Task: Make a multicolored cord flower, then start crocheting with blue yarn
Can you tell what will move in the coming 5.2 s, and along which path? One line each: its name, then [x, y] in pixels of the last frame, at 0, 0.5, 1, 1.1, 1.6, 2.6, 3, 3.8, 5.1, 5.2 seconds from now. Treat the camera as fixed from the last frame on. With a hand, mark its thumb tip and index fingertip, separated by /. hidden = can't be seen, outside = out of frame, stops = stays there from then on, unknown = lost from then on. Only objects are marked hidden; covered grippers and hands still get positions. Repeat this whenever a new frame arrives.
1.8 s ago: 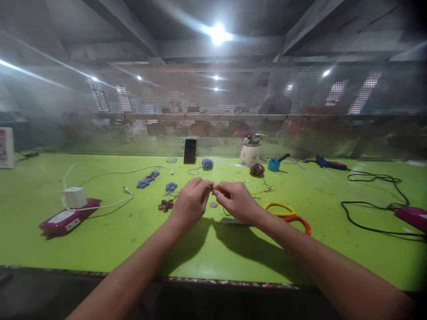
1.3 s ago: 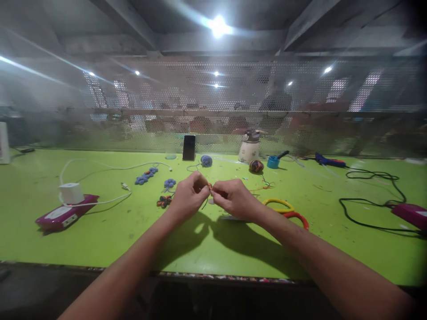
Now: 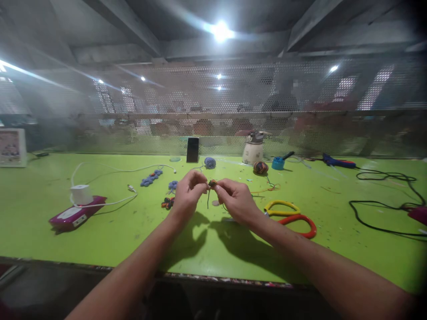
left hand: [207, 186]/[207, 185] [211, 185]/[207, 185] [209, 183]/[214, 179] [210, 184]/[214, 181] [210, 183]/[213, 185] [218, 194]/[216, 192] [208, 187]/[216, 192] [218, 187]/[217, 186] [217, 193]/[216, 190] [216, 193]/[215, 190]
right hand: [215, 186]/[214, 196] [216, 185]/[218, 198] [214, 186]/[210, 194] [214, 186]/[210, 196] [219, 187]/[209, 184] [218, 189]/[220, 191] [217, 188]/[219, 193] [219, 182]/[223, 186] [222, 186]/[221, 190] [220, 185]/[221, 190]

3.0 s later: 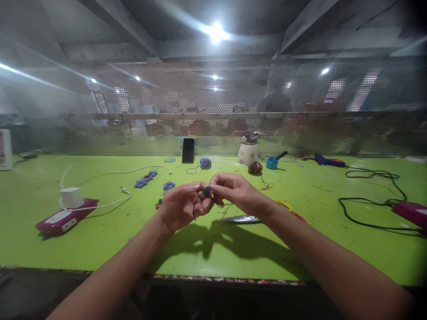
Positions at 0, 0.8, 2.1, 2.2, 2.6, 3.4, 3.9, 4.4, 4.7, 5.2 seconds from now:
multicolored cord flower piece: [207, 191] [210, 182] [210, 190] [210, 189] [208, 192] [212, 191] [211, 193] [210, 192] [211, 193] [215, 193]
left hand: [202, 188]/[210, 192] [212, 187]/[211, 186] [210, 194]/[209, 190] [210, 193]/[209, 190] [209, 193]/[210, 192] [212, 195]/[210, 193] [207, 195]/[209, 193] [207, 194]/[207, 192] [210, 201]/[210, 194] [218, 200]/[215, 198]
right hand: [210, 188]/[212, 193] [213, 183]/[217, 186] [214, 186]/[215, 190] [213, 185]/[214, 190] [212, 184]/[217, 190] [211, 184]/[216, 190] [210, 186]/[214, 191] stops

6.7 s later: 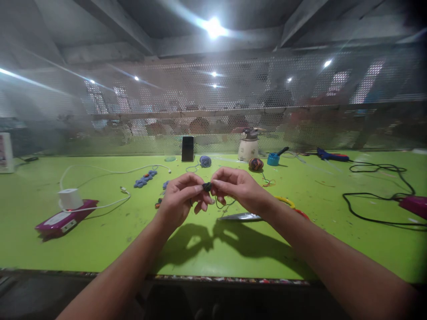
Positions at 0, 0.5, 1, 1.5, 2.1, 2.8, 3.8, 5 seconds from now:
right hand: [213, 183]/[213, 187] [212, 184]/[214, 186] [212, 183]/[214, 186] [212, 184]/[213, 186] [212, 190]/[211, 189] [214, 190]/[213, 190] [212, 194]/[212, 192] [212, 197]/[213, 197]

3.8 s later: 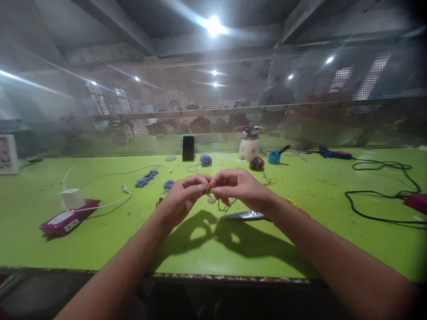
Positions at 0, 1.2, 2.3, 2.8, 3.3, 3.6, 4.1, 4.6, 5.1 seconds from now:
right hand: [212, 193]/[212, 191] [212, 196]/[213, 196] [213, 194]/[215, 195] [216, 195]/[216, 195] [218, 187]/[219, 190] [215, 183]/[216, 186] [211, 183]/[215, 188] [211, 181]/[215, 189] [214, 181]/[216, 185]

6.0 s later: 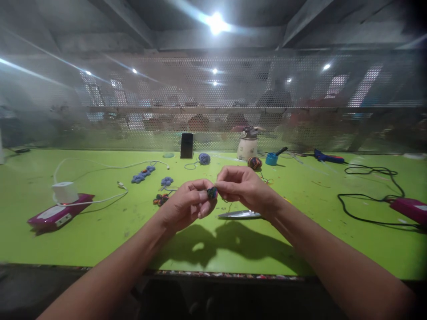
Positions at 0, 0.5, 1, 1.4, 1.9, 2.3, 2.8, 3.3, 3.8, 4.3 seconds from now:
multicolored cord flower piece: [212, 192] [208, 185] [211, 194] [210, 187] [209, 181] [209, 183] [209, 185] [208, 183] [209, 179] [208, 179]
left hand: [212, 194]/[212, 195] [209, 186]/[208, 184] [212, 199]/[213, 199] [209, 191]/[210, 190] [209, 183]/[209, 181] [209, 186]/[207, 187] [207, 183]/[205, 189] [205, 181]/[208, 186] [206, 179]/[205, 185] [204, 175]/[207, 181]

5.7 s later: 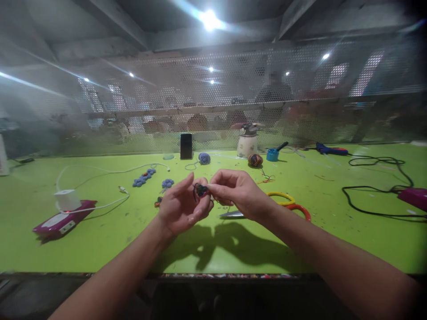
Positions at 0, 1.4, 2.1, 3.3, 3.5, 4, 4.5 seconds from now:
multicolored cord flower piece: [202, 189] [208, 186] [208, 188] [211, 177] stops
left hand: [198, 176]/[205, 191] [207, 185]/[204, 192] [207, 188]/[207, 192] [204, 178]/[212, 180] [203, 177]/[209, 179] [206, 181]/[206, 185] [215, 188]/[215, 174]
right hand: [208, 187]/[215, 192] [209, 182]/[216, 188] [211, 184]/[217, 189] [213, 179]/[217, 185] [214, 178]/[217, 183] stops

